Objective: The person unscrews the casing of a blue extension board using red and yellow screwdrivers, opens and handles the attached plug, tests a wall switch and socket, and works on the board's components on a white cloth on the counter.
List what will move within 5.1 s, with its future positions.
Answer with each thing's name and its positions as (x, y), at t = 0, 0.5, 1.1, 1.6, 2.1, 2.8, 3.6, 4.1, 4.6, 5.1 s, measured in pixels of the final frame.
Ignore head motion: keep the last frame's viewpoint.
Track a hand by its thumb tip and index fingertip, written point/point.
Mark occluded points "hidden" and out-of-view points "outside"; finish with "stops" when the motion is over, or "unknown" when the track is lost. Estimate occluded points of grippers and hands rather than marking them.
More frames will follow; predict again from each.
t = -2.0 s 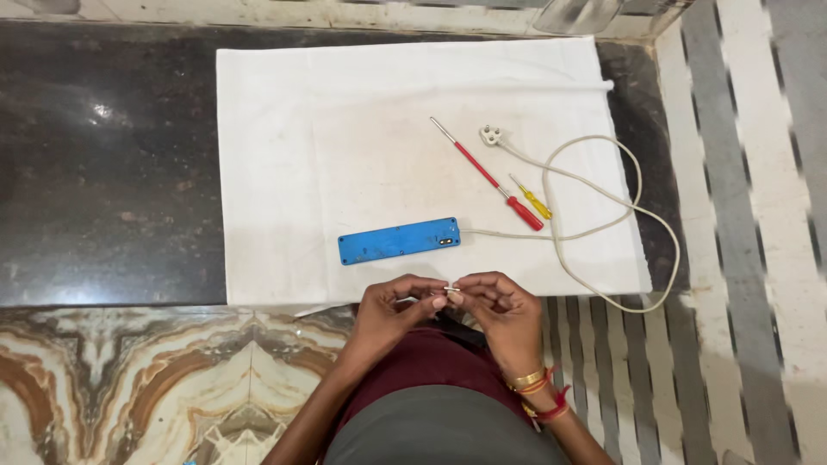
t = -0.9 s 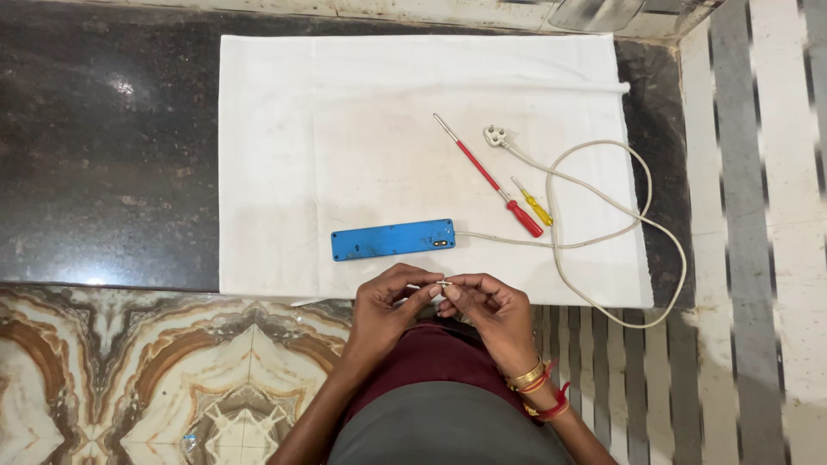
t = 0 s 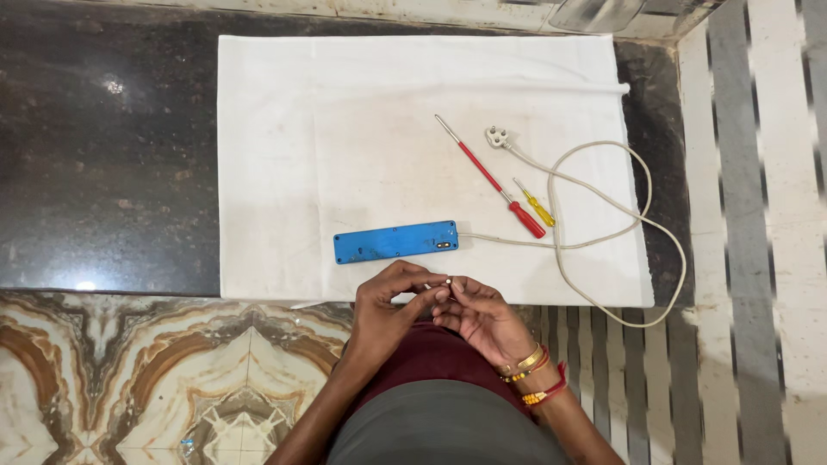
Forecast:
small fuse: (447, 282) (437, 274) (432, 275) (442, 287) (456, 252) (440, 241) stops
left hand: (439, 293)/(443, 274) (435, 286)/(439, 275) (427, 284)/(436, 279) (430, 294)/(431, 286) (426, 293)/(428, 258) (420, 300)/(428, 251) (423, 293)/(439, 244) (421, 287)/(439, 244) (419, 279)/(439, 242) (423, 290)/(440, 243)
right hand: (463, 288)/(451, 289) (453, 279)/(448, 271) (443, 287)/(439, 269) (447, 291)/(446, 286) (455, 252)/(455, 251) (440, 236)/(443, 237) (446, 229)/(452, 231) (439, 231)/(450, 234) (440, 234)/(453, 237) (449, 236)/(447, 240)

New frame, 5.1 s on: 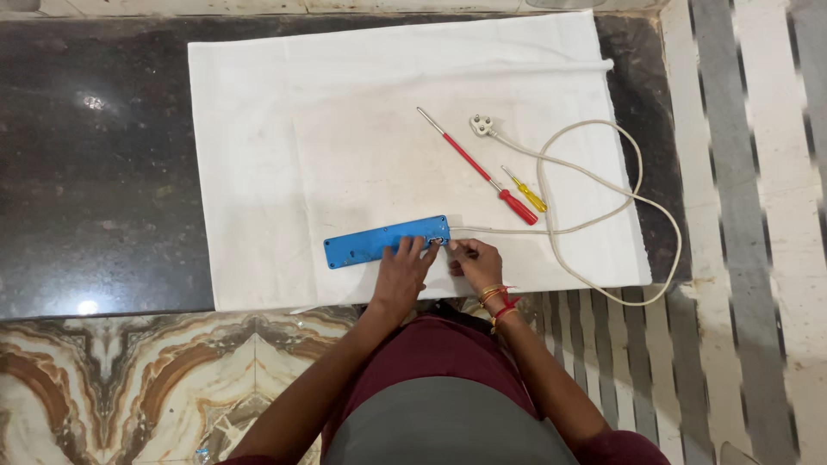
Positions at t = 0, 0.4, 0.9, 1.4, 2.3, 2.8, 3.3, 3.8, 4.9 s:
blue and white extension board: (386, 242) (386, 241) (387, 241) (387, 240) (392, 241) (401, 234) (408, 244) stops
left hand: (422, 286)/(434, 237) (421, 282)/(435, 237) (424, 275)/(432, 238) (409, 283)/(402, 239) (352, 239)/(329, 225) (353, 228)/(336, 216) (367, 253)/(352, 231) (363, 275)/(347, 250) (388, 271)/(381, 233)
right hand: (442, 231)/(441, 234) (441, 233)/(441, 237) (442, 235)/(442, 239) (453, 244)/(450, 243) (436, 249)/(435, 209) (454, 237)/(449, 201) (474, 250)/(460, 228) (465, 271)/(459, 244) (496, 148)/(497, 128)

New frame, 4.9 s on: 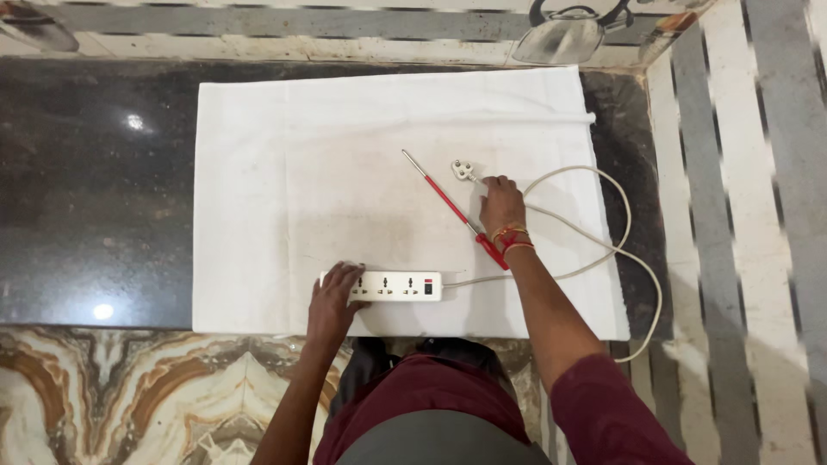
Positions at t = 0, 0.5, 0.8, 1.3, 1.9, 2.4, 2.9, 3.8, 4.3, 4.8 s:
white three-pin plug with cord: (463, 169) (483, 165) (502, 218) (489, 323) (487, 344) (574, 442) outside outside outside outside
left hand: (365, 303)/(362, 266) (367, 300)/(361, 261) (412, 299)/(400, 263) (470, 335)/(495, 295) (471, 342)/(497, 322) (541, 426)/(581, 402) outside outside outside outside
right hand: (477, 191)/(480, 172) (499, 176)/(498, 172) (527, 240)/(529, 232) (535, 378)/(526, 346) (500, 370)/(513, 359) (578, 454)/(598, 457) outside outside outside outside

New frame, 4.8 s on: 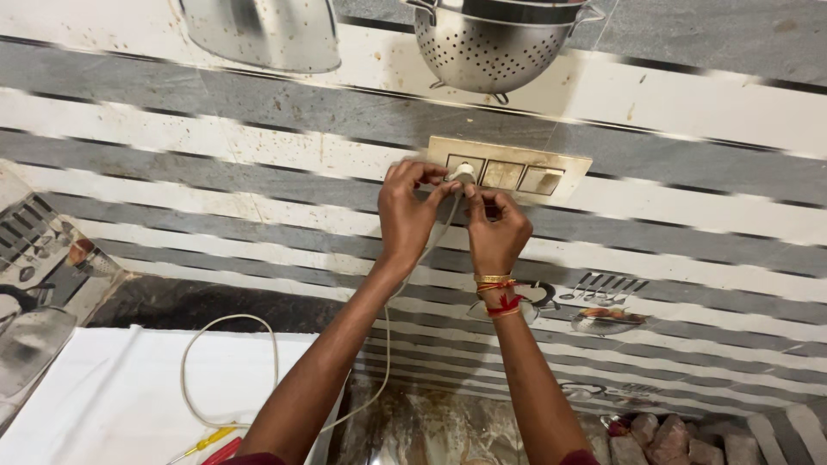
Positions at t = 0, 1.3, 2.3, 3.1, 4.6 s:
left hand: (453, 185)/(443, 173) (445, 192)/(425, 182) outside outside outside
right hand: (470, 186)/(473, 196) (477, 186)/(488, 228) (450, 336)/(458, 368) outside outside

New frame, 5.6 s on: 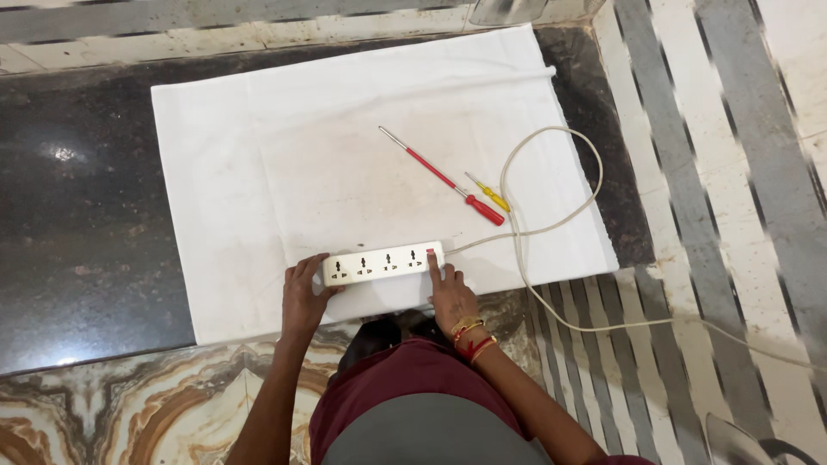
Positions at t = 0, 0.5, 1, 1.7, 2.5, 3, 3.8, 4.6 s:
left hand: (345, 287)/(327, 248) (346, 283)/(331, 244) (348, 291)/(331, 248) (350, 290)/(334, 249) (352, 286)/(334, 246) (351, 285)/(333, 245) (351, 282)/(332, 245) (343, 239)/(327, 279)
right hand: (428, 295)/(430, 242) (430, 302)/(433, 244) (401, 297)/(411, 253) (349, 283)/(364, 241) (420, 280)/(437, 245) (415, 287)/(430, 241) (424, 278)/(426, 230) (417, 259)/(431, 203)

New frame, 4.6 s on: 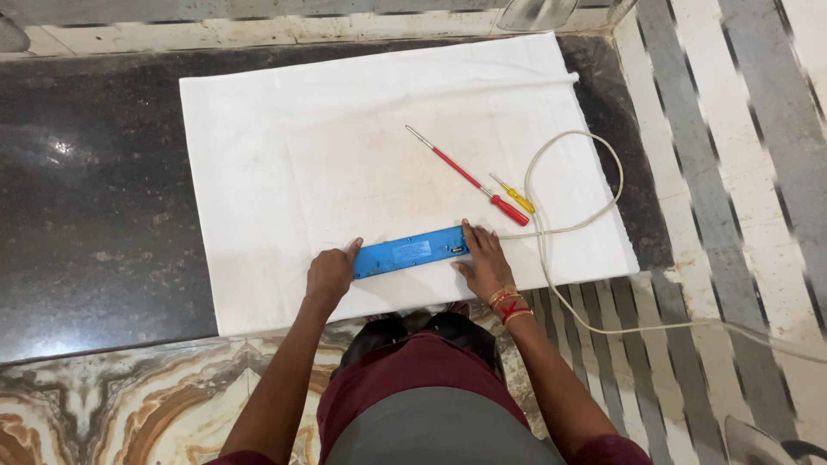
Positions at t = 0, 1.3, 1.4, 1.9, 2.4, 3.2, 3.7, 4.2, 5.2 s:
small yellow screwdriver: (514, 195) (511, 191) (511, 192) (519, 244) (497, 257) (498, 243) (495, 244) stops
right hand: (442, 255)/(458, 200) (518, 197)/(517, 186) (521, 194)/(519, 184) (530, 251)/(536, 237) (524, 246)/(532, 238) (525, 223)/(531, 217) (522, 222)/(529, 217) stops

